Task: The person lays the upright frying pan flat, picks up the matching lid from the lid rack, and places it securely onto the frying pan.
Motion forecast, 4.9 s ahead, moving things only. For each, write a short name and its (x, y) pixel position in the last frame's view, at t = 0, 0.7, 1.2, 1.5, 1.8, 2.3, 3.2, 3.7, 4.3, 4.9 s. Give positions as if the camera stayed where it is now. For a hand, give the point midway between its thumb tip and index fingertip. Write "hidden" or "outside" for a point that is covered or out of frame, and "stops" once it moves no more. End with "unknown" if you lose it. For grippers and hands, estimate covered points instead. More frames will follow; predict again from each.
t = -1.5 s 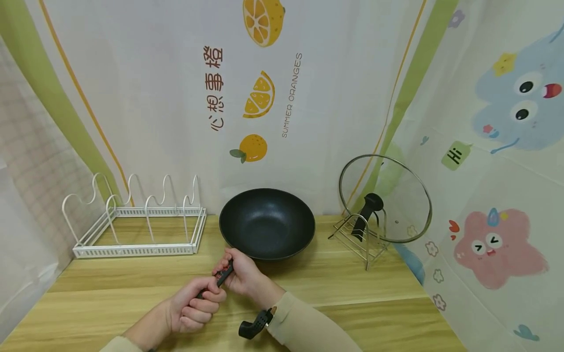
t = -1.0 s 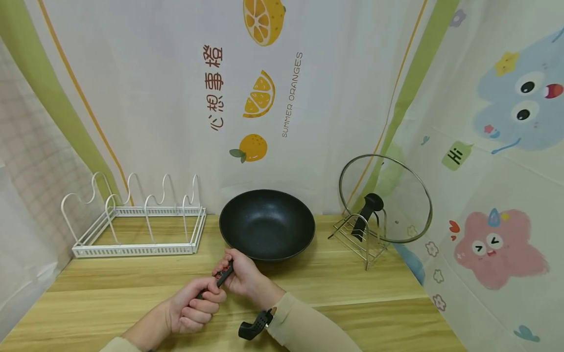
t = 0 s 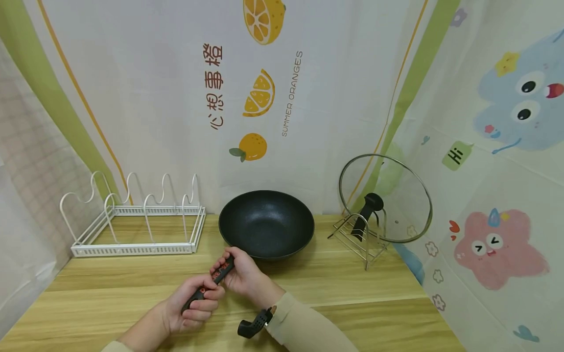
left hand: (203, 294) (204, 292) (205, 293) (207, 292) (208, 290) (209, 285) (201, 273) (196, 269) (214, 269) (218, 272)
right hand: (222, 254) (221, 254) (220, 254) (220, 255) (218, 257) (226, 264) (267, 278) (297, 265) (317, 235) (308, 214)

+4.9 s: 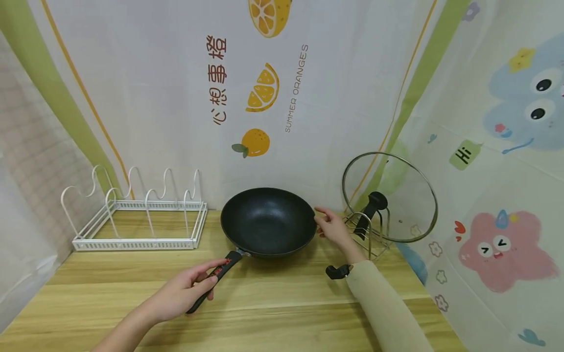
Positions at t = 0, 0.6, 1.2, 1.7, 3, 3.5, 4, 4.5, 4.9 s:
left hand: (219, 269) (219, 270) (218, 269) (216, 267) (204, 259) (200, 256) (198, 254) (194, 251) (192, 250)
right hand: (310, 212) (308, 213) (308, 213) (309, 214) (309, 219) (310, 222) stops

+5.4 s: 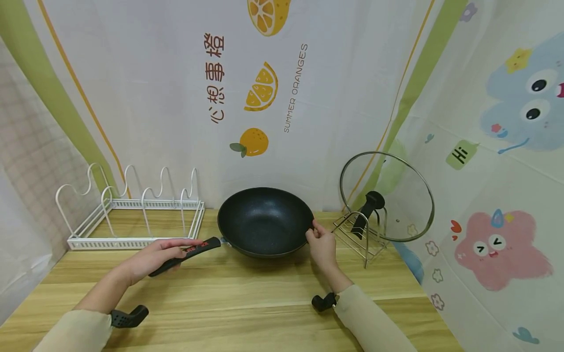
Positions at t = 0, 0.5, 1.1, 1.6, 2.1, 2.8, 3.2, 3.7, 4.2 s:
right hand: (307, 226) (307, 226) (307, 225) (307, 225) (309, 223) (347, 209) (361, 209) (370, 213) (368, 208)

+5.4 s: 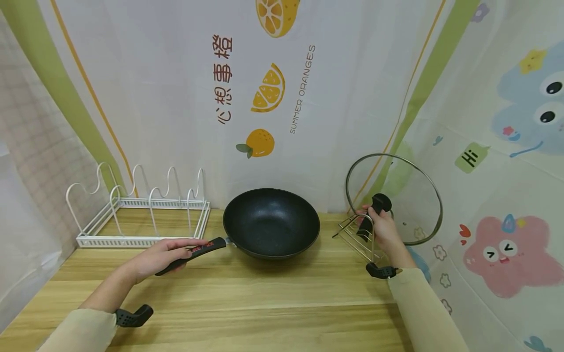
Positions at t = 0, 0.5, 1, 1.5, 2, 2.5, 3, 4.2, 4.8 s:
glass lid with black handle: (393, 199) (394, 198) (394, 199) (398, 199) (401, 194) (406, 188) (411, 182) (400, 168) (378, 172)
right hand: (362, 207) (363, 207) (362, 208) (365, 206) (368, 203) (374, 194) (378, 187) (370, 175) (355, 176)

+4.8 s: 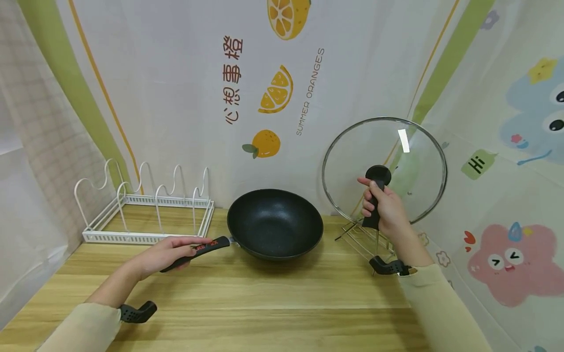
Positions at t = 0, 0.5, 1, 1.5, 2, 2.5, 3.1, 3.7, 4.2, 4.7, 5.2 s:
glass lid with black handle: (384, 175) (373, 180) (358, 189) (340, 197) (324, 203) (313, 208) (301, 215) (290, 217) (284, 218) (279, 220) (278, 220)
right hand: (361, 179) (352, 183) (339, 189) (326, 193) (314, 197) (304, 199) (293, 202) (283, 202) (275, 203) (271, 203) (270, 206)

